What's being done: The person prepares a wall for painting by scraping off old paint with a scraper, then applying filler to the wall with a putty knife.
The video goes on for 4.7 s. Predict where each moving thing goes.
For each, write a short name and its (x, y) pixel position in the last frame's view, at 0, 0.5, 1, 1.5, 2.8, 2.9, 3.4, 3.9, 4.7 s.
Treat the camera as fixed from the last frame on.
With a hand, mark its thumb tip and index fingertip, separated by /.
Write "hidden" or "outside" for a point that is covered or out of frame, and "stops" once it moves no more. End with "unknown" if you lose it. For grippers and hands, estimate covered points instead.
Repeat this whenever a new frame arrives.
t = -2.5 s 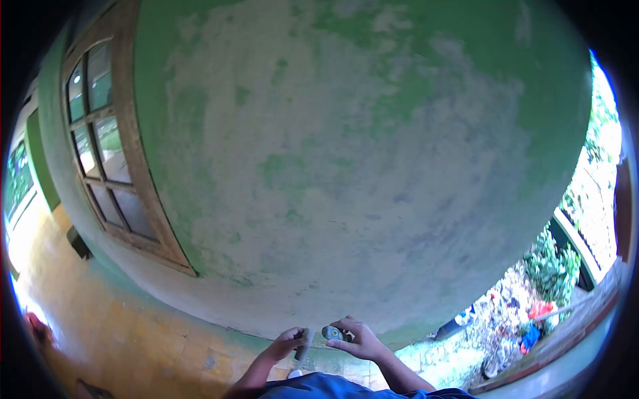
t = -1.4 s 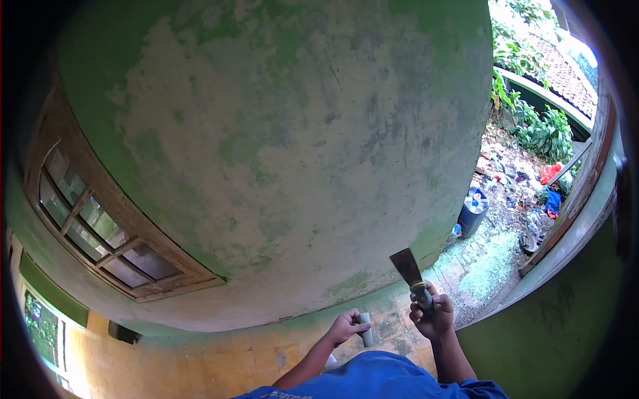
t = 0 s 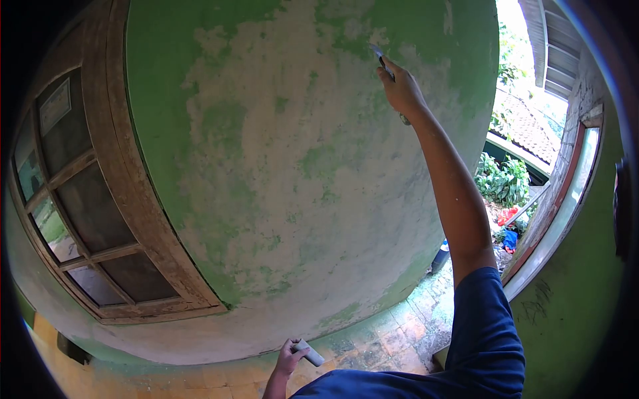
metal paint scraper with green handle: (387, 73) (383, 70) (384, 66) (393, 62) (409, 327) (416, 367) (441, 356) (435, 316) (436, 273)
curled gray sandpaper sheet: (310, 353) (304, 351) (305, 347) (309, 342) (325, 341) (327, 342) (391, 320) (422, 315) (421, 278)
left hand: (308, 348)/(301, 342) (302, 344)/(297, 340) (303, 340)/(298, 337) (307, 335)/(303, 331) (326, 333)/(320, 328) (331, 333)/(322, 328) (397, 315)/(389, 307) (428, 311)/(423, 305) (423, 280)/(420, 277)
right hand: (379, 71)/(384, 61) (378, 71)/(380, 62) (380, 65)/(382, 57) (388, 59)/(388, 53) (401, 327)/(406, 317) (410, 367)/(412, 370) (435, 352)/(438, 359) (431, 318)/(425, 320) (431, 275)/(429, 276)

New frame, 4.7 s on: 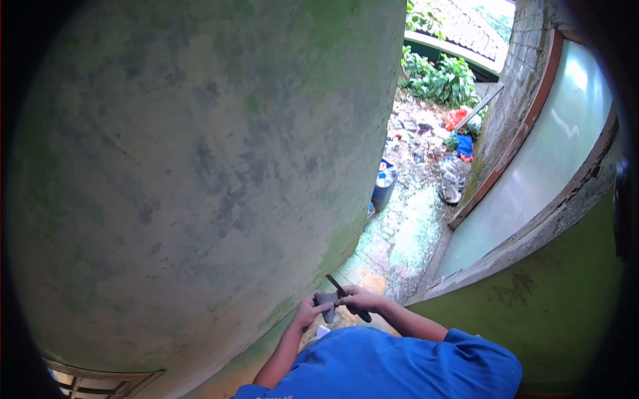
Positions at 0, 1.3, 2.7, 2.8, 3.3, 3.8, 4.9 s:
metal paint scraper with green handle: (346, 296) (386, 211) (397, 167) (395, 159) (396, 154) (398, 154) (404, 126)
curled gray sandpaper sheet: (326, 305) (354, 251) (361, 253) stops
left hand: (331, 305)/(328, 297) (351, 253)/(343, 253) (358, 254)/(350, 254) stops
right hand: (338, 303)/(337, 302) (381, 201)/(379, 212) (391, 156)/(394, 167) (390, 149)/(393, 160) (391, 144)/(392, 155) (394, 143)/(395, 154) (399, 115)/(400, 127)

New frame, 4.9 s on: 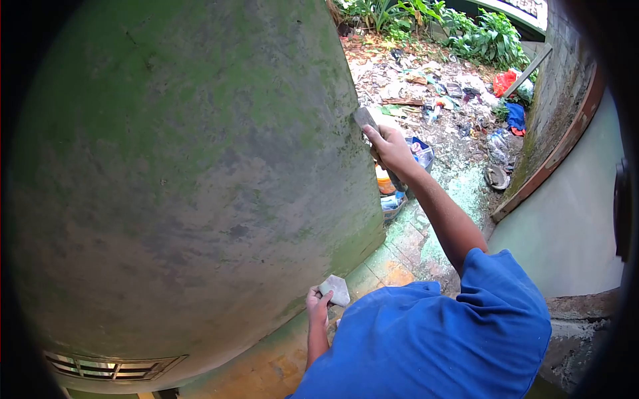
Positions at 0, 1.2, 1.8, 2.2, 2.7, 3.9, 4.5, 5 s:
metal paint scraper with green handle: (378, 145) (363, 110) (338, 205) (345, 284) (343, 291) (298, 271) outside hidden
curled gray sandpaper sheet: (335, 290) (334, 290) (327, 287) (334, 297) (336, 298) (314, 295) (303, 308) (290, 324)
left hand: (331, 291)/(323, 287) (330, 290)/(323, 286) (325, 288)/(318, 284) (318, 289)/(322, 285) (312, 289)/(319, 285) (294, 291)/(298, 285) (286, 304)/(285, 299) (275, 323)/(271, 320)
right hand: (368, 129)/(374, 146) (348, 89)/(354, 107) (318, 200)/(334, 209) (331, 291)/(340, 285) (337, 301)/(326, 285) (305, 277)/(300, 264) unknown

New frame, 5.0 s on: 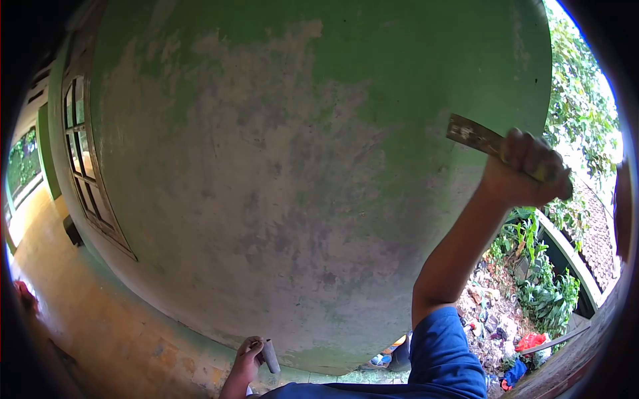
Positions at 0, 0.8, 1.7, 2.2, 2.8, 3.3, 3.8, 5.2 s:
metal paint scraper with green handle: (507, 152) (474, 132) (256, 325) (233, 328) (215, 334) (215, 358) (202, 396) (100, 371)
curled gray sandpaper sheet: (270, 356) (273, 353) (251, 357) (241, 356) (227, 358) (231, 370) outside (99, 379)
left hand: (261, 344)/(260, 340) (264, 340)/(264, 336) (249, 345)/(254, 341) (247, 353)/(253, 344) (233, 352)/(238, 349) (216, 358)/(226, 362) (203, 396)/outside (104, 384)/(102, 374)
right hand: (564, 174)/(544, 177) (538, 135)/(514, 145) (244, 331)/(252, 331) (220, 329)/(226, 330) (205, 337)/(215, 333) (234, 370)/(232, 362) outside (93, 382)/(102, 377)

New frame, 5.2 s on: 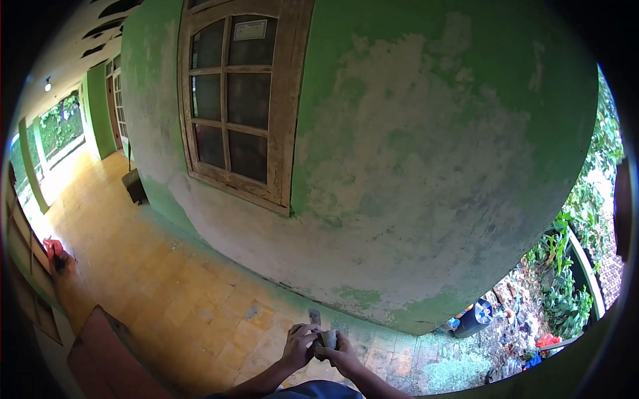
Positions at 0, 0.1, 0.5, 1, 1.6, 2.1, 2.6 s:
metal paint scraper with green handle: (316, 331) (307, 332) (286, 325) (300, 257) (372, 95) (402, 54) (401, 54)
curled gray sandpaper sheet: (329, 340) (321, 341) (301, 339) (339, 304) (408, 304) hidden hidden
left hand: (320, 346)/(321, 335) (311, 344)/(313, 334) (287, 334)/(283, 323) (304, 269)/(304, 266) (369, 103)/(375, 88) (400, 60)/(407, 51) (401, 61)/(408, 51)
right hand: (319, 348)/(326, 337) (312, 350)/(319, 339) (289, 348)/(297, 335) (329, 301)/(333, 297) (402, 301)/(406, 300) (399, 317)/(402, 319) (394, 327)/(397, 329)

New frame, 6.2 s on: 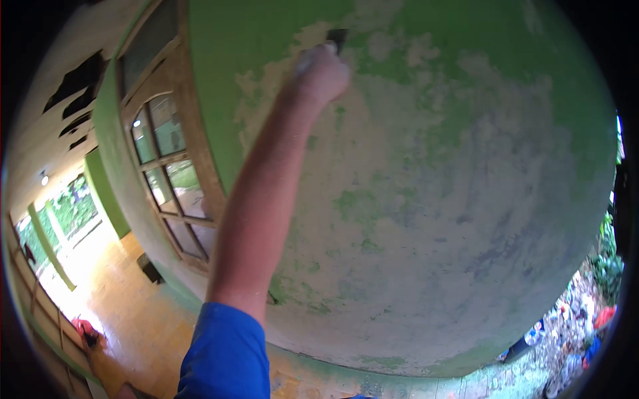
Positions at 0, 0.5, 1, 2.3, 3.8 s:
metal paint scraper with green handle: hidden hidden (329, 49) (302, 68) (314, 61)

